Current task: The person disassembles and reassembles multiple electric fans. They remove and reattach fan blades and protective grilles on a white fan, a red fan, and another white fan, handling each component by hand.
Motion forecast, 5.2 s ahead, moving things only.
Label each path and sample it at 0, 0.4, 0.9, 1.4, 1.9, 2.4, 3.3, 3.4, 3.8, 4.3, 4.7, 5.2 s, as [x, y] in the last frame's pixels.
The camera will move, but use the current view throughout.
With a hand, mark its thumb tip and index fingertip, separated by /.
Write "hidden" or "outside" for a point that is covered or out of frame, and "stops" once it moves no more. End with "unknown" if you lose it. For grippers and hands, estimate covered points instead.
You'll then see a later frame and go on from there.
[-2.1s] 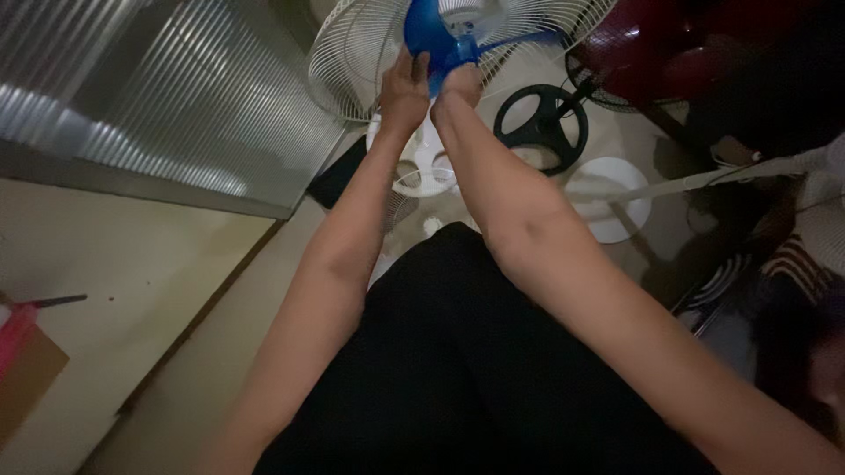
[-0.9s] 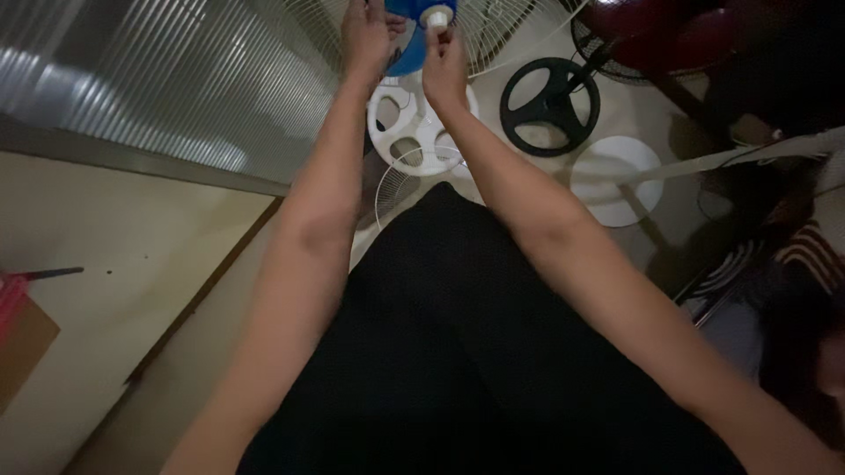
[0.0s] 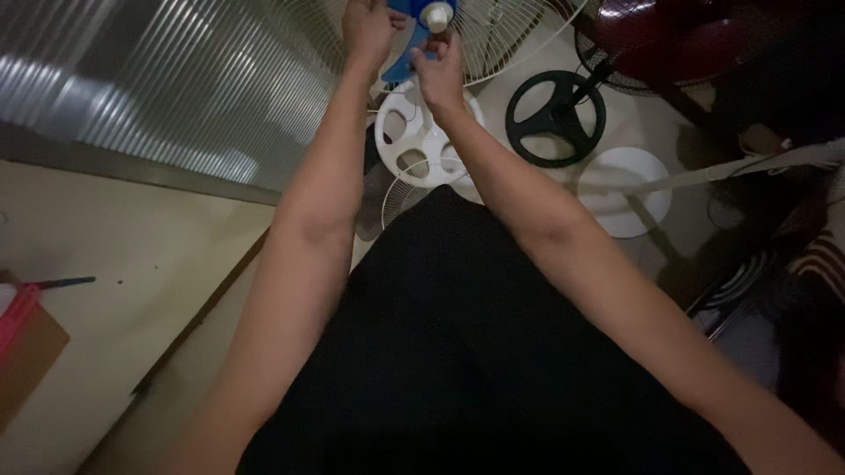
blue three-blade fan propeller: [428, 7] [429, 5] [441, 26] [483, 58] [492, 38] [479, 28] [476, 28] [477, 25] [476, 25] [472, 22] stops
white blade cap: [437, 16] [438, 15] hidden hidden hidden [481, 46] [475, 47] stops
left hand: outside outside [394, 36]/[394, 20] [496, 17]/outside [475, 24]/[465, 13] [418, 41]/[430, 42] [414, 28]/[429, 47] [415, 30]/[426, 43] [412, 27]/[423, 35] [410, 25]/[422, 34] stops
right hand: [414, 48]/[428, 34] [413, 41]/[428, 33] [453, 41]/[424, 56] [456, 43]/[425, 49] [488, 46]/[467, 52] [489, 40]/[473, 50] [485, 60]/[477, 64] [475, 54]/[493, 46] [463, 88]/[469, 69] [468, 79]/[478, 66] [459, 90]/[453, 80] [461, 52]/[478, 47]

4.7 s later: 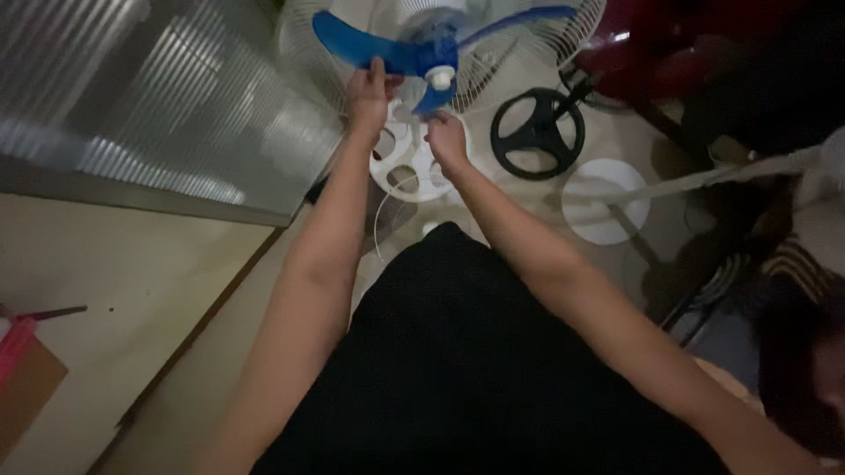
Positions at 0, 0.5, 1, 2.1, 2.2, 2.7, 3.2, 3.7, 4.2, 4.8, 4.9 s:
right hand: [432, 121]/[426, 112] [429, 87]/[445, 82] [433, 82]/[443, 91] [441, 74]/[443, 83] [446, 73]/[435, 84] [428, 79]/[444, 82] [445, 68]/[429, 82] [454, 76]/[424, 85] [448, 77]/[432, 85] [435, 78]/[455, 37] [429, 82]/[440, 29]

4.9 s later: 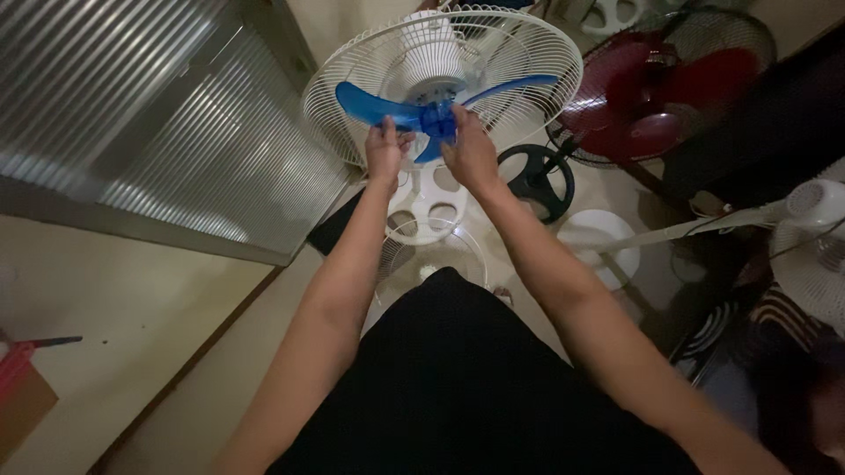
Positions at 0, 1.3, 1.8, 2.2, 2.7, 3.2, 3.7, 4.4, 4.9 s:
blue three-blade fan propeller: [437, 120] [410, 221] [374, 324] [384, 332] [377, 330] [368, 314] [370, 318] [373, 313] [411, 285]
left hand: [388, 116]/[398, 123] [372, 196]/[385, 202] [355, 272]/[364, 276] [352, 298]/[365, 299] [354, 319]/[362, 318] [352, 318]/[362, 316] [358, 328]/[368, 326] [357, 328]/[369, 327] [372, 311]/[385, 308]
right hand: [444, 141]/[455, 99] [430, 226]/[430, 188] [410, 307]/[419, 279] [436, 306]/[423, 299] [427, 324]/[417, 300] [425, 296]/[420, 291] [411, 323]/[414, 322] [412, 316]/[412, 313] [391, 295]/[391, 302]

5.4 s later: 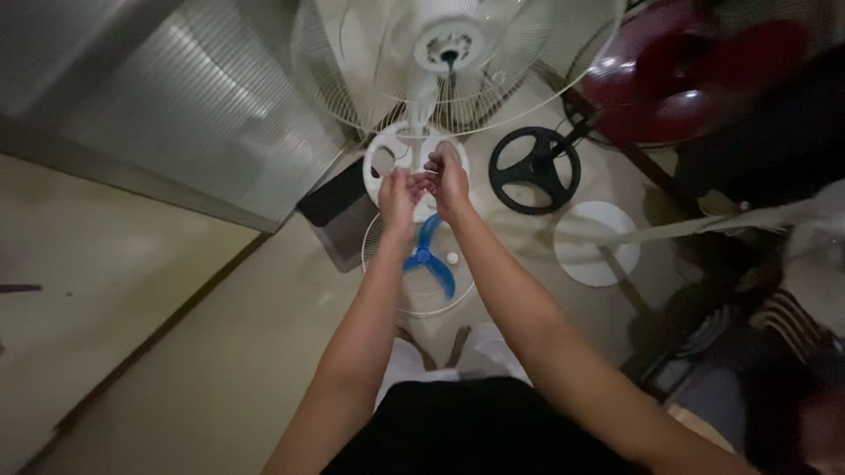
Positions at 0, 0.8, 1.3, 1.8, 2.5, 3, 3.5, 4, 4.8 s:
white rear fan grille: [449, 46] [449, 46] [465, 8] [462, 6] [462, 10] [465, 15] [468, 28] [467, 20] [471, 12]
white grille locking ring: [449, 51] [449, 51] [450, 35] [450, 34] [450, 33] [454, 33] [463, 37] [459, 30] [464, 26]
left hand: [398, 168]/[408, 170] outside outside outside outside outside outside outside outside
right hand: [448, 149]/[432, 158] [440, 42]/[439, 52] [455, 24]/[446, 56] [435, 25]/[447, 44] [437, 28]/[432, 44] [443, 27]/[439, 28] [447, 31]/[447, 33] [475, 9]/[449, 15] [464, 18]/[479, 28]

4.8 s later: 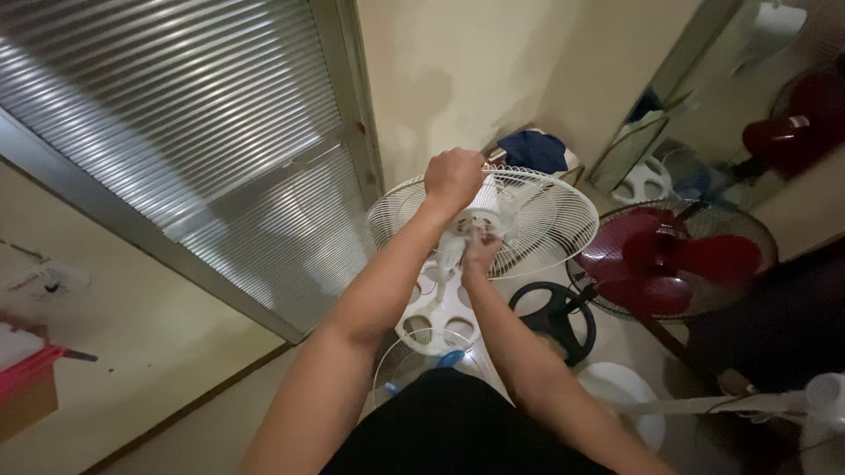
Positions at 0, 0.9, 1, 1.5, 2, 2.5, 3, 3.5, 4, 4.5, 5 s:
white rear fan grille: [479, 224] [472, 224] [473, 223] [474, 221] [473, 224] [471, 225] [473, 228] [473, 228] [472, 233] [479, 238] [476, 246]
white grille locking ring: [475, 230] [466, 230] [468, 229] [470, 227] [469, 228] [468, 230] [468, 233] [469, 233] [467, 246] [470, 262] [476, 294]
left hand: [485, 169]/[474, 170] [474, 169]/[465, 170] [472, 168]/[467, 168] [473, 168]/[465, 170] [475, 171]/[465, 171] [473, 170]/[462, 172] [465, 171]/[463, 173] [472, 172]/[465, 175] [475, 178]/[467, 180] [478, 179]/[473, 184] [473, 191]/[464, 193]
right hand: [475, 225]/[487, 231] [474, 220]/[456, 224] [473, 218]/[470, 218] [480, 219]/[472, 215] [486, 221]/[480, 221] [494, 226]/[482, 227] [511, 221]/[496, 223] [491, 232]/[479, 231] [485, 237]/[464, 236] [478, 253]/[474, 259] [484, 285]/[476, 286]

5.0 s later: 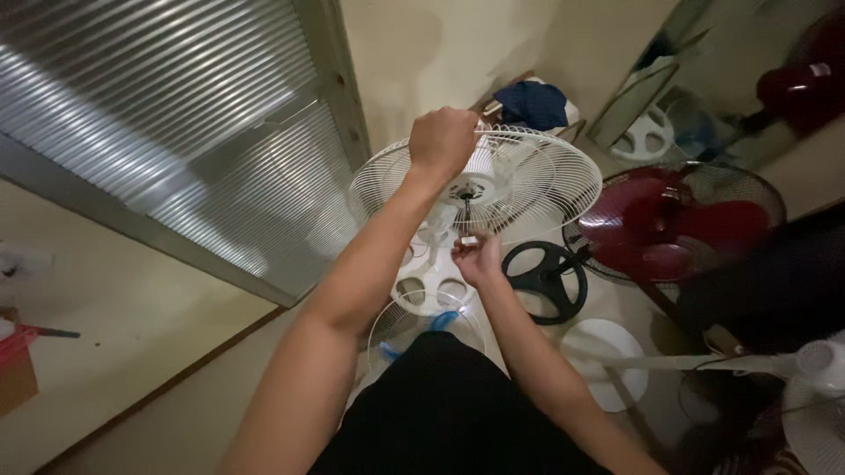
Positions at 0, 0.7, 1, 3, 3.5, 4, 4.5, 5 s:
white rear fan grille: [471, 190] [440, 266] [430, 301] [387, 348] [395, 331] [415, 316] [404, 330] [398, 335]
white grille locking ring: [470, 240] [442, 296] [445, 322] hidden [497, 329] [446, 339] [418, 327] [418, 329]
left hand: [476, 129]/[466, 132] [440, 208]/[429, 207] [407, 255]/[402, 248] [380, 324]/[374, 322] [341, 306]/[343, 301] [345, 322]/[348, 330] [341, 346]/[348, 355] [338, 348]/[342, 360]
right hand: [478, 231]/[470, 232] [448, 287]/[441, 290] [450, 312]/[443, 319] [422, 222]/[419, 206] [516, 309]/[497, 307] [453, 327]/[446, 325] [412, 332]/[424, 322] [415, 333]/[422, 320]

